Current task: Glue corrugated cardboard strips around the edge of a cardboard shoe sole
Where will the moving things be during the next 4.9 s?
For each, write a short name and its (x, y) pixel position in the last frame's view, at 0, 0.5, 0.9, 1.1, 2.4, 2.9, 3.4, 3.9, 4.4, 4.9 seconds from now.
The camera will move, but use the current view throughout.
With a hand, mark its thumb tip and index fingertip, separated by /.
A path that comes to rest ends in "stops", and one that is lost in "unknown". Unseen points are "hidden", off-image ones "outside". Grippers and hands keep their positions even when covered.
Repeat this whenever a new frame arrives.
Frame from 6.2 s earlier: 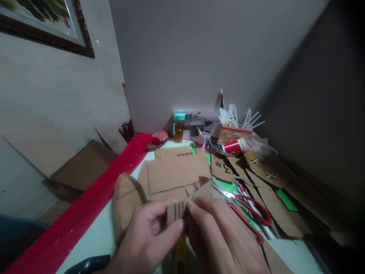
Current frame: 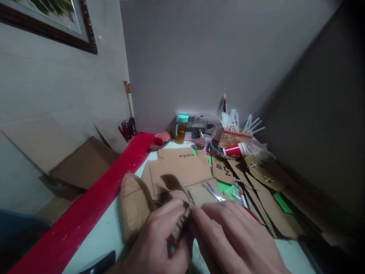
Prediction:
corrugated cardboard strip: (184, 215) (193, 224) (189, 209) (208, 201) (194, 197) (189, 196) (193, 202) (195, 203) (194, 207) (194, 209)
left hand: (193, 229)/(193, 213) (190, 237)/(197, 218) (181, 214)/(181, 198) (184, 206)/(185, 188) (184, 195)/(183, 184) (186, 200)/(180, 189) (192, 212)/(184, 200) (195, 213)/(186, 200) (195, 212)/(186, 201) (198, 217)/(189, 202)
right hand: (209, 224)/(192, 210) (222, 205)/(220, 212) unknown

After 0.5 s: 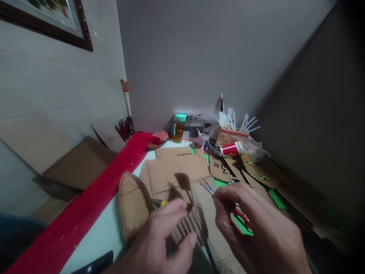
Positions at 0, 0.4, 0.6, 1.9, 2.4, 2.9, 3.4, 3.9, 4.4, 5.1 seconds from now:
corrugated cardboard strip: (191, 221) (187, 207) (206, 199) (192, 195) (187, 194) (191, 199) (193, 201) (192, 205) (192, 207) (192, 213)
left hand: (188, 234)/(195, 215) (179, 212)/(179, 196) (182, 204)/(183, 186) (182, 193)/(181, 182) (184, 197)/(178, 187) (190, 209)/(182, 198) (193, 211)/(184, 197) (193, 210)/(184, 198) (196, 214)/(187, 199) (200, 220)/(193, 210)

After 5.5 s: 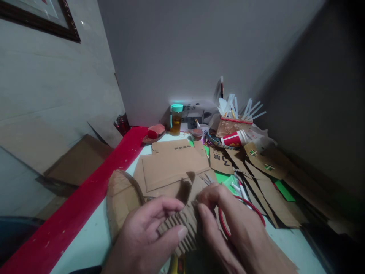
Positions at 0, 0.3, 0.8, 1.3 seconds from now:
left hand: (193, 222)/(187, 212) (192, 220)/(186, 213) (186, 216)/(181, 218) (186, 219)/(179, 218)
right hand: (204, 208)/(203, 221) (196, 213)/(201, 219) (201, 202)/(204, 216) (204, 193)/(208, 208)

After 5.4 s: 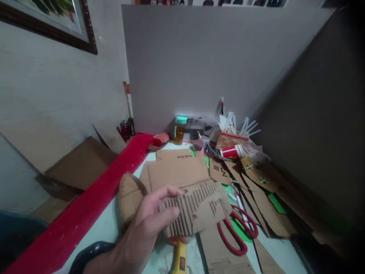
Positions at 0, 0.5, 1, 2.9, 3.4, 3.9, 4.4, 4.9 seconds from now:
corrugated cardboard strip: (195, 207) (182, 226) (189, 233) hidden (209, 210) (192, 202) (189, 202) (193, 209)
left hand: (180, 206)/(181, 197) (191, 223)/(190, 212) (188, 230)/(192, 218) unknown

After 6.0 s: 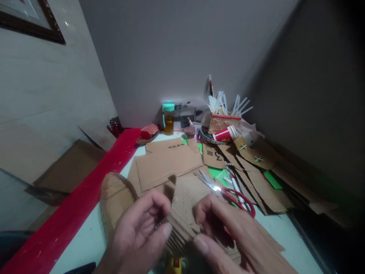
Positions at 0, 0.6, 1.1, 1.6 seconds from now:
corrugated cardboard strip: (182, 217) (178, 226) (180, 231) (180, 221)
left hand: (181, 223)/(169, 222) (194, 255)/(177, 222) (169, 246)/(167, 210) (168, 237)/(166, 204)
right hand: (196, 231)/(204, 235) (197, 229)/(203, 257) (203, 221)/(215, 247) (209, 198)/(207, 221)

